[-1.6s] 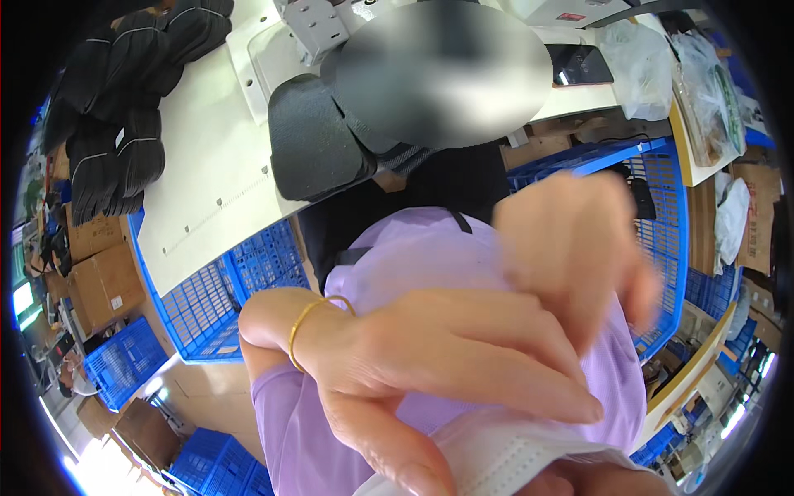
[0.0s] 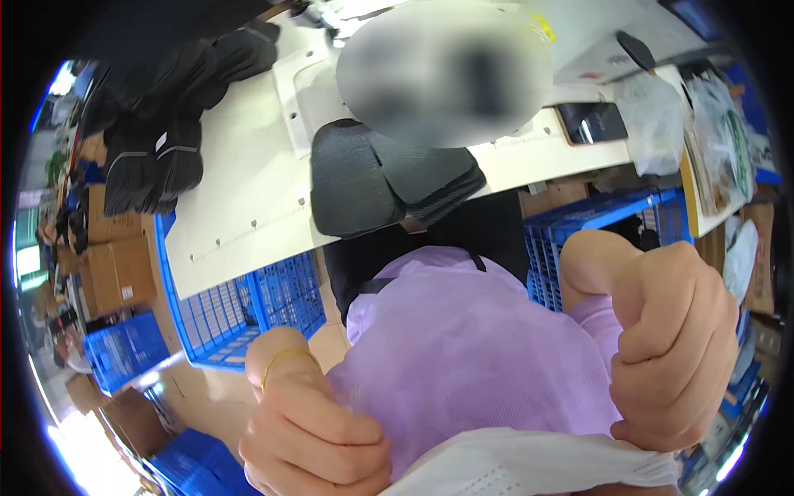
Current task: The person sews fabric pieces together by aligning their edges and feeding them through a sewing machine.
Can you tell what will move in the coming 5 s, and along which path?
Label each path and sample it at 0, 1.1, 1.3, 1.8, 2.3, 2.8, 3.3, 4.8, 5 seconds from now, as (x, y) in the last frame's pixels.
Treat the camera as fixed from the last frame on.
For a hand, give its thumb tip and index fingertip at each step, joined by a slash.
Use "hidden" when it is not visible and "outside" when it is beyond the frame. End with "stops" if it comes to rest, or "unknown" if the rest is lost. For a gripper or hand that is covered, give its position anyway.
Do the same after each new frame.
smooth black fabric lining piece: hidden (447, 99) (368, 175) (372, 188) (345, 159) (318, 134) (308, 83) (310, 49) (302, 52)
black mesh fabric piece: hidden (402, 144) (402, 144) (416, 132) (344, 94) (318, 80) hidden (350, 79) hidden
left hand: outside/(366, 482) (366, 176)/(333, 133) (377, 167)/(365, 138) (369, 170)/(363, 152) (338, 141)/(329, 114) (307, 120)/(298, 103) (305, 53)/(294, 44) (322, 85)/(322, 68) (318, 99)/(328, 71)
right hand: (643, 425)/(628, 408) (469, 114)/(486, 92) (396, 190)/(398, 150) (449, 140)/(459, 116) (421, 166)/(415, 160) (397, 156)/(400, 148) (368, 98)/(363, 113) (336, 115)/(317, 78) (332, 125)/(311, 88)

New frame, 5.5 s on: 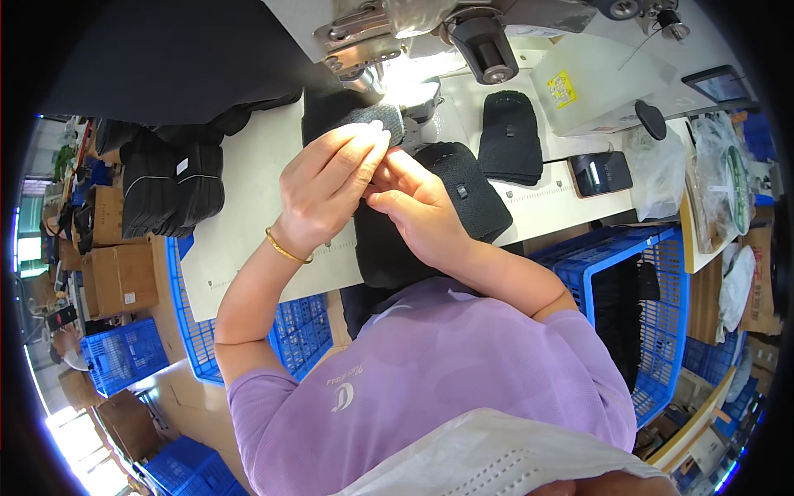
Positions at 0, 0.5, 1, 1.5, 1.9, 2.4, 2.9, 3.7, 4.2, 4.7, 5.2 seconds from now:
smooth black fabric lining piece: (347, 114) (342, 97) (328, 88) (325, 94) (317, 91) (344, 114) (350, 129) (351, 135) (348, 132) (338, 115) (301, 107)
left hand: (367, 169)/(380, 139) (363, 149)/(377, 119) (365, 134)/(374, 106) (372, 128)/(381, 101) (372, 132)/(376, 109) (377, 162)/(392, 132) (373, 179)/(389, 157) (377, 181)/(396, 173) (373, 177)/(385, 157) (370, 161)/(384, 136) (361, 131)/(369, 106)
right hand: (373, 198)/(355, 152) (369, 182)/(349, 132) (363, 161)/(345, 103) (372, 163)/(353, 108) (375, 156)/(360, 108) (395, 155)/(374, 143) (410, 166)/(397, 180) (411, 167)/(405, 185) (413, 167)/(410, 182) (412, 139)/(405, 158) (405, 123)/(393, 138)

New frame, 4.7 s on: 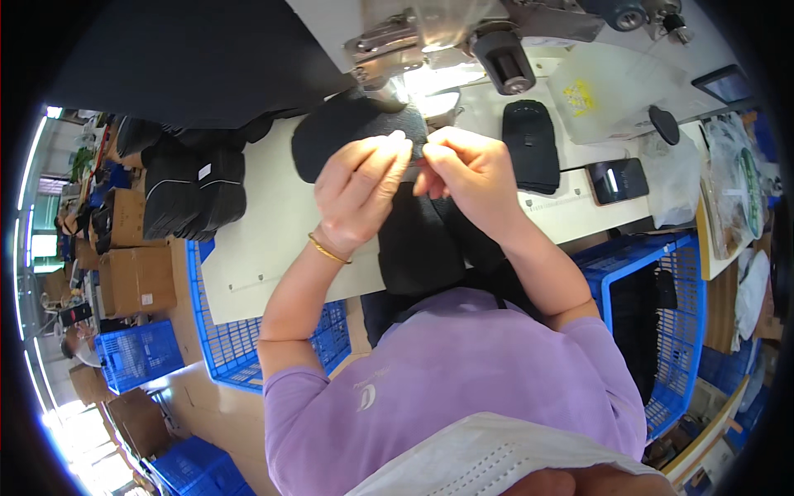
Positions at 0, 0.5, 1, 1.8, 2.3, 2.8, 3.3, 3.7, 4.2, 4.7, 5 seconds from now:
smooth black fabric lining piece: (356, 126) (319, 118) (320, 116) (322, 115) (381, 132) (368, 124) (369, 118) (382, 142) hidden hidden hidden
smooth black fabric lining piece: (418, 241) (418, 241) (418, 241) (418, 241) (418, 241) (418, 241) (418, 241) (418, 241) (418, 241) (396, 238) (359, 227)
black mesh fabric piece: (471, 233) (471, 233) (471, 233) (471, 233) (471, 233) (471, 233) (471, 233) (471, 233) (471, 233) (451, 207) (492, 167)
left hand: (387, 172)/(402, 147) (379, 142)/(386, 118) (381, 130)/(388, 109) (372, 139)/(381, 109) (395, 181)/(409, 152) (399, 171)/(407, 136) (394, 159)/(404, 127) (328, 113)/(349, 101) (413, 227)/(372, 189) (414, 221)/(376, 188) (371, 191)/(349, 158)
right hand: (428, 150)/(422, 169) (421, 135)/(410, 149) (414, 154)/(405, 167) (415, 179)/(410, 192) (415, 179)/(395, 164) (411, 165)/(406, 181) (410, 147)/(393, 151) (472, 159)/(468, 148) (473, 208)/(498, 172) (489, 192)/(499, 165) (534, 165)/(541, 155)

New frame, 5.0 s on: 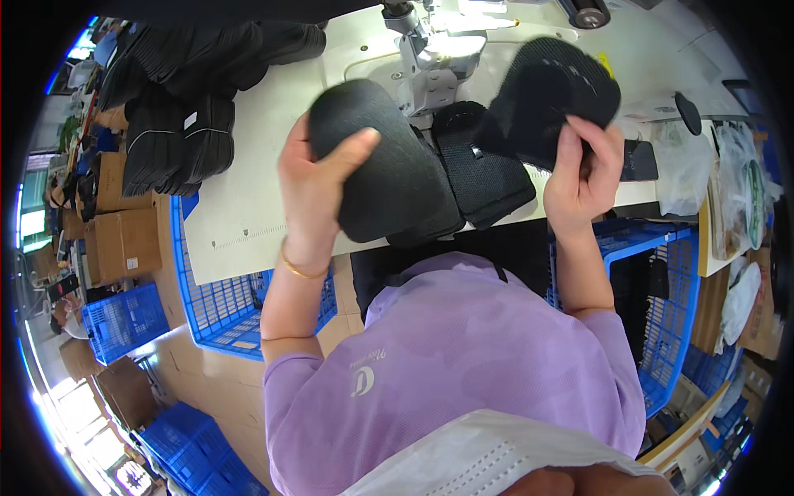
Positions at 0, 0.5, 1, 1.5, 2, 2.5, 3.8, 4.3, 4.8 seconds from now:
smooth black fabric lining piece: (377, 161) (407, 140) (397, 130) (387, 74) (396, 44) (404, 54) (434, 28) (400, 5) (389, 6)
black mesh fabric piece: (550, 105) (436, 122) (413, 107) hidden hidden hidden hidden hidden hidden
left hand: (376, 137)/(351, 101) (348, 128)/(335, 102) (355, 129)/(337, 101) (365, 57)/(352, 35) (369, 25)/(357, 17) (358, 26)/(353, 23) (380, 110)/(400, 78) (386, 91)/(402, 60) (401, 95)/(407, 65)
right hand: (560, 125)/(570, 116) (453, 178)/(458, 167) (449, 175)/(456, 166) (444, 132)/(429, 140) (443, 87)/(426, 107) (441, 87)/(423, 106) (400, 134)/(379, 85) (397, 113)/(377, 63) (405, 113)/(386, 60)

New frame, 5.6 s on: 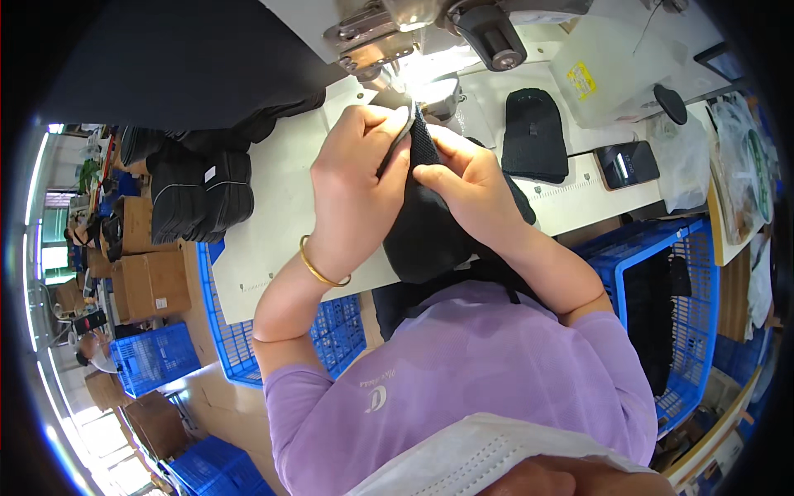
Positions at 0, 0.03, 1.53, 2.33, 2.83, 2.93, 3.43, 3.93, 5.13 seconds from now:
smooth black fabric lining piece: (391, 105) (392, 106) (348, 118) (327, 107) (347, 100) (360, 94) (366, 121) (384, 125) (380, 130)
left hand: (400, 143)/(404, 122) (404, 146)/(407, 124) (398, 152)/(406, 126) (388, 129)/(395, 102) (395, 129)/(400, 101) (399, 131)/(402, 103) (342, 129)/(358, 94) (393, 168)/(402, 136) (386, 160)/(333, 106)
right hand: (416, 171)/(399, 133) (419, 170)/(400, 135) (426, 128)/(418, 153) (431, 142)/(424, 157) (431, 148)/(424, 163) (430, 148)/(423, 164) (431, 161)/(426, 171) (417, 179)/(402, 166) (414, 136)/(395, 150)

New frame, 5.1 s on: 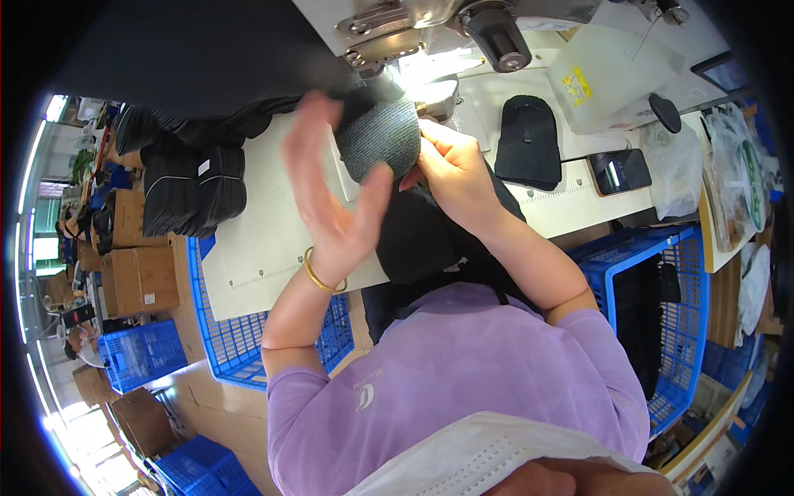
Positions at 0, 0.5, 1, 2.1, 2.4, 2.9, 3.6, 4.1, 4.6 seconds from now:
smooth black fabric lining piece: (414, 232) (414, 232) (414, 219) (407, 228) (385, 211) (383, 193) (363, 133) (369, 114) (383, 115)
black mesh fabric piece: (484, 208) (484, 208) (465, 196) (459, 194) (431, 166) (416, 170) hidden hidden hidden
left hand: (382, 161)/(332, 105) (340, 82)/(331, 71) (421, 213)/(399, 168) (413, 217)/(408, 202) (383, 197)/(383, 175) (347, 173)/(345, 155) (358, 93)/(350, 81) (356, 75)/(349, 78) (344, 83)/(329, 73)
right hand: (410, 138)/(390, 151) (458, 186)/(477, 144) (482, 194)/(499, 166) (487, 180)/(488, 166) (478, 173)/(490, 146) (446, 220)/(448, 215) (427, 153)/(416, 166) (424, 127)/(411, 143) (420, 129)/(410, 146)

